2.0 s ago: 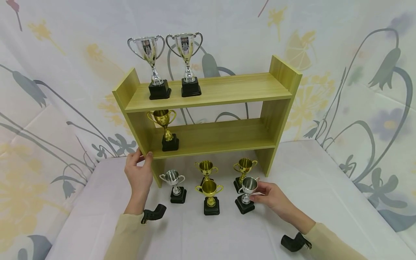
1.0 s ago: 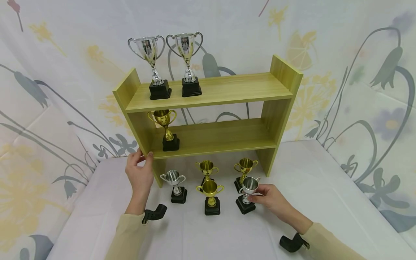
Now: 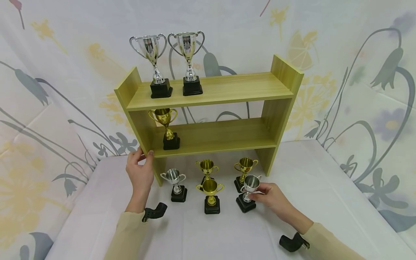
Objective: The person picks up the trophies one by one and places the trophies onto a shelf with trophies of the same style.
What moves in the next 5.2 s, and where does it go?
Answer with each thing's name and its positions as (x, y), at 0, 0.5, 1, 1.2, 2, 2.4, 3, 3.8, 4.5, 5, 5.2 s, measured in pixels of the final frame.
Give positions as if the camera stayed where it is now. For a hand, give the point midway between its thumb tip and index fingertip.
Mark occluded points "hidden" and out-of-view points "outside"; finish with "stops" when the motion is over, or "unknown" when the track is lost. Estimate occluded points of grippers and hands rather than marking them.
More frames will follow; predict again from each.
silver trophy with black base: (248, 194) (249, 193) (250, 193) (250, 192) (252, 191) (252, 190) (253, 186) (256, 181) (259, 177) (262, 173) (263, 172)
right hand: (248, 193) (249, 192) (250, 192) (250, 192) (251, 190) (252, 190) (254, 187) (256, 182) (259, 177) (262, 173) (262, 172)

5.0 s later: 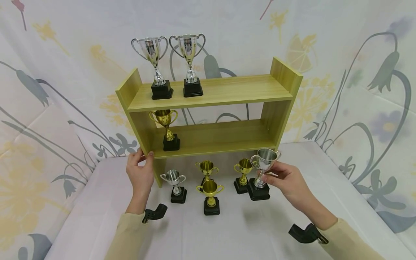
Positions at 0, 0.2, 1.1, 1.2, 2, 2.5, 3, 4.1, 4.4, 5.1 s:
silver trophy with black base: (262, 174) (263, 173) (266, 165) (267, 163) (269, 155) (270, 150) (273, 143) (268, 128) (268, 124) (264, 113)
right hand: (261, 174) (262, 173) (264, 164) (265, 163) (268, 155) (269, 151) (272, 144) (268, 132) (267, 128) (264, 117)

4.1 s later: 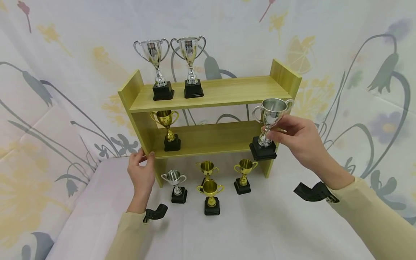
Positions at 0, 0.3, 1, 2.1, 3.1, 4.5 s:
silver trophy with black base: (268, 129) (267, 125) (263, 113) (266, 100) (263, 84) (254, 68)
right hand: (267, 132) (266, 128) (263, 118) (266, 105) (263, 91) (253, 69)

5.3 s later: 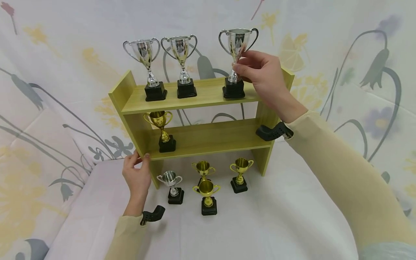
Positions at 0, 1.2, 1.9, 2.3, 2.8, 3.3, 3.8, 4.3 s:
silver trophy with black base: (236, 63) (225, 63) (219, 63) stops
right hand: (235, 63) (224, 62) (218, 61) (216, 62) (216, 62) (216, 63) (218, 64) (221, 64)

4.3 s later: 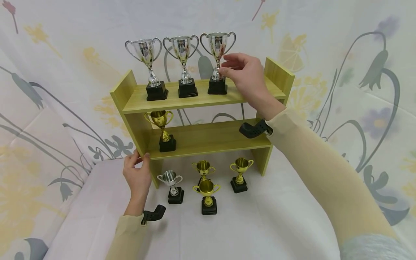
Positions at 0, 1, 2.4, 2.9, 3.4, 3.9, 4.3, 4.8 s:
right hand: (222, 64) (233, 73) (228, 109) (229, 119) (226, 128) (221, 142) (212, 152) (199, 168)

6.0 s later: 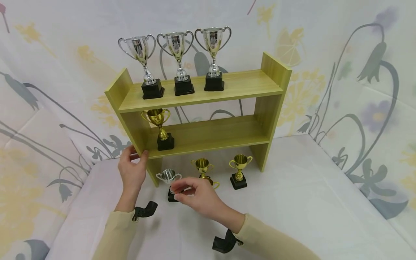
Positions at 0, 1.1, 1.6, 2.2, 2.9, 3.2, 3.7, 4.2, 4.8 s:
silver trophy with black base: (171, 184) (171, 184) (171, 184) (171, 184) (171, 185) (170, 186) (170, 188) (168, 190) (164, 189)
right hand: (175, 191) (173, 198) (177, 192) (176, 187) (173, 183) (172, 184) (172, 185) (170, 188) (166, 186)

